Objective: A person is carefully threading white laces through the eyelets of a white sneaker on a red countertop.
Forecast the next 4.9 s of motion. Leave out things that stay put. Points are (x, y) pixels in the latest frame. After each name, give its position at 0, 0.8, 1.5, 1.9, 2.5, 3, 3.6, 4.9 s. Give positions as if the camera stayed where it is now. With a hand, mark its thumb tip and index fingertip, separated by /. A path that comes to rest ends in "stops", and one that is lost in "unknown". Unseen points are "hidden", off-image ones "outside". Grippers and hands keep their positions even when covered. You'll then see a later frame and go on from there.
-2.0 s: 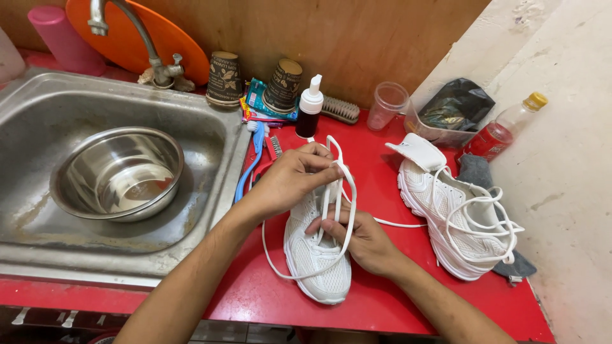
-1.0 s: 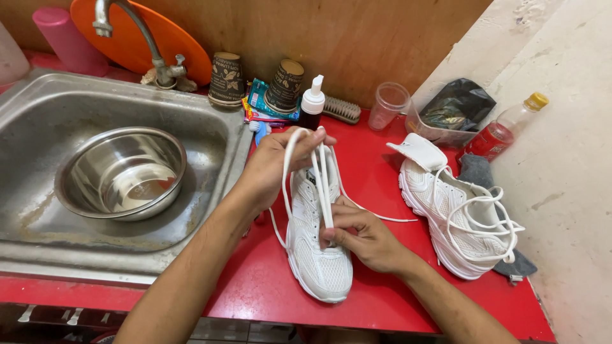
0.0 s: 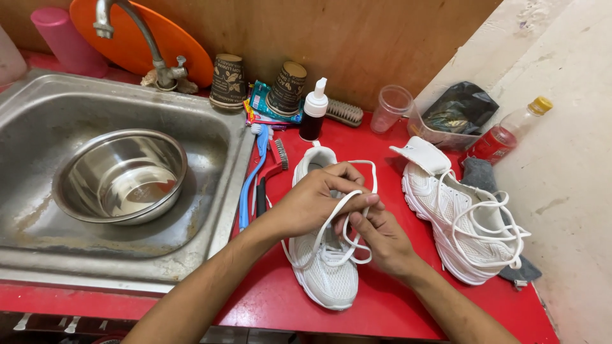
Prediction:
white shoelace: (342, 215) (347, 213) (347, 211) (347, 212) (350, 202) (322, 179) (342, 203) (349, 207)
left hand: (372, 198)/(375, 201) (376, 198)/(381, 199) (363, 217)/(370, 222) (368, 209)/(374, 207) (360, 176)/(361, 183) (299, 112)/(313, 106) (326, 189)/(338, 183) (367, 202)/(369, 196)
right hand: (355, 215)/(334, 229) (365, 209)/(347, 222) (367, 221)/(359, 246) (357, 213)/(346, 237) (355, 216)/(331, 226) (328, 247)/(325, 237) (333, 230)/(334, 233) (338, 224)/(342, 227)

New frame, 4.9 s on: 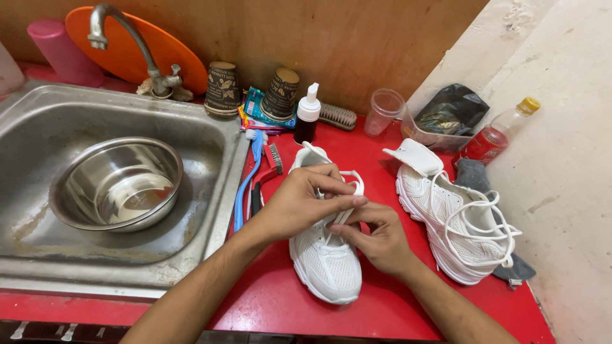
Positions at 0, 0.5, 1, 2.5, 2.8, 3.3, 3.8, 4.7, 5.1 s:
white shoelace: (342, 210) (347, 203) (346, 210) (345, 212) (340, 210) (336, 211) (339, 229) (343, 230) (345, 233)
left hand: (359, 205)/(361, 199) (360, 201)/(363, 192) (362, 203)/(364, 194) (358, 188)/(353, 194) (353, 178)/(332, 197) (346, 170)/(346, 184) (368, 201)/(356, 215) (360, 213)/(363, 218) (364, 204)/(361, 217)
right hand: (332, 227)/(336, 230) (320, 238)/(320, 241) (331, 233)/(330, 236) (330, 228)/(321, 241) (324, 237)/(316, 247) (320, 243)/(309, 247) (347, 216)/(332, 228) (348, 222)/(349, 236) (345, 225)/(335, 241)

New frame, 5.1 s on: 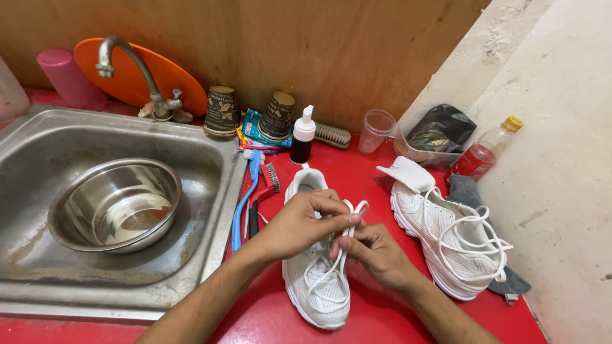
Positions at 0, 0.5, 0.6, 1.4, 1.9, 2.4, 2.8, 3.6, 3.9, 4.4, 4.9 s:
white sneaker: (314, 260) (314, 260) (314, 260) (314, 260) (314, 260) (314, 260) (314, 260) (314, 260) (314, 260) (329, 255) (339, 243)
white shoelace: (340, 248) (328, 243) (327, 243) (335, 237) (328, 237) (319, 238) (318, 238) (338, 254) (337, 252) (340, 233) (364, 237)
left hand: (359, 220)/(356, 233) (330, 177)/(338, 176) (327, 173)/(335, 172) (347, 198)/(347, 204) (335, 181)/(342, 181) (315, 162)/(326, 165) (305, 154)/(314, 155) (343, 200)/(348, 166) (348, 224)/(361, 200) (311, 186)/(313, 154) (341, 284)/(350, 273)
right hand: (340, 241)/(332, 257) (321, 284)/(319, 297) (321, 289)/(319, 300) (329, 252)/(320, 262) (322, 259)/(314, 272) (316, 273)/(312, 281) (317, 276)/(312, 284) (359, 216)/(340, 212) (368, 212)/(348, 200) (333, 252)/(326, 251) (407, 186)/(401, 208)

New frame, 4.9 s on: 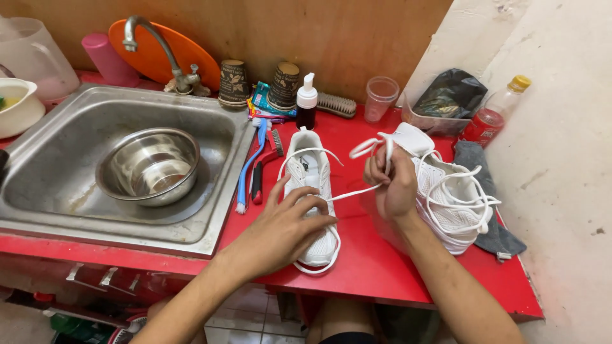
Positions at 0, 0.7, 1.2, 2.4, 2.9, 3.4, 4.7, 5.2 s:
white sneaker: (310, 191) (305, 210) (309, 201) stops
white shoelace: (349, 194) (338, 178) (356, 188) (303, 210) (300, 231) (298, 230) (319, 207) (324, 207)
left hand: (322, 233)/(330, 224) (305, 172)/(339, 158) (315, 210)/(316, 195) (302, 217)/(297, 214) (297, 238)/(295, 234) (308, 252)/(293, 235) (255, 195)/(270, 214) (309, 186)/(308, 201)
right hand: (390, 145)/(384, 166) (308, 205)/(315, 192) (410, 137)/(374, 163) (309, 206)/(300, 193) (308, 210)/(298, 203) (307, 212)/(304, 205) (365, 161)/(352, 143) (329, 178)/(324, 171)

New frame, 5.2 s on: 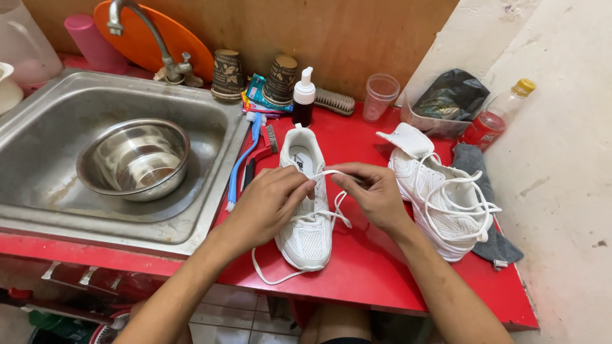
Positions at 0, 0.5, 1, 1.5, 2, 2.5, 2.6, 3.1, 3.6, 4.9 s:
white sneaker: (306, 203) (304, 196) (307, 194) (312, 169) stops
white shoelace: (325, 205) (324, 198) (330, 202) (335, 188) (330, 196) stops
left hand: (311, 183)/(308, 199) (325, 186)/(328, 175) (321, 175)/(321, 157) (319, 167)/(325, 151) (318, 187)/(317, 186) (322, 193)/(325, 188) (321, 194)/(326, 188) (321, 193)/(325, 187) (322, 192)/(322, 190) (316, 187)/(314, 187)
right hand: (331, 176)/(326, 169) (329, 184)/(323, 184) (339, 181)/(328, 183) (345, 176)/(338, 170) (339, 190)/(339, 198) (342, 187)/(345, 197) (340, 186)/(344, 197) (335, 194)/(341, 199) (334, 187)/(333, 184) (334, 196)/(328, 189)

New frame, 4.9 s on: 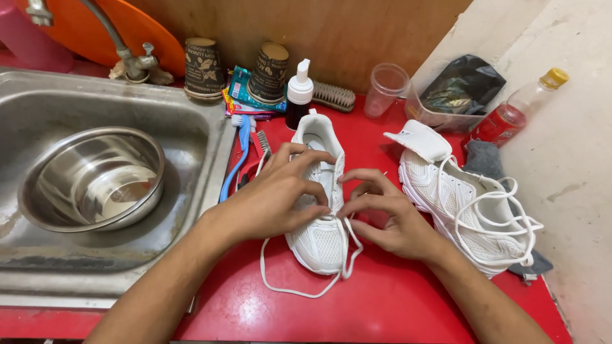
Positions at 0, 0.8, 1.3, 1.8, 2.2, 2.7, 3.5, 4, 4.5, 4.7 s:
white shoelace: (342, 225) (321, 200) (302, 189) (330, 211) (334, 222) (335, 221) (316, 200) (334, 190) (372, 175) (366, 186)
left hand: (324, 213)/(321, 212) (284, 133)/(280, 137) (212, 83)/(226, 88) (320, 214)/(319, 199) (318, 213)/(316, 203) (318, 211)/(316, 203) (301, 193)/(297, 190) (305, 223)/(300, 210) (312, 184)/(299, 200) (310, 185)/(298, 204)
right hand: (346, 222)/(339, 215) (339, 222)/(346, 220) (340, 211)/(340, 209) (339, 212)/(340, 204) (342, 234)/(345, 231) (344, 230)/(344, 225) (338, 211)/(332, 203) (373, 184)/(369, 189) (482, 150)/(458, 177) (458, 163)/(454, 182)

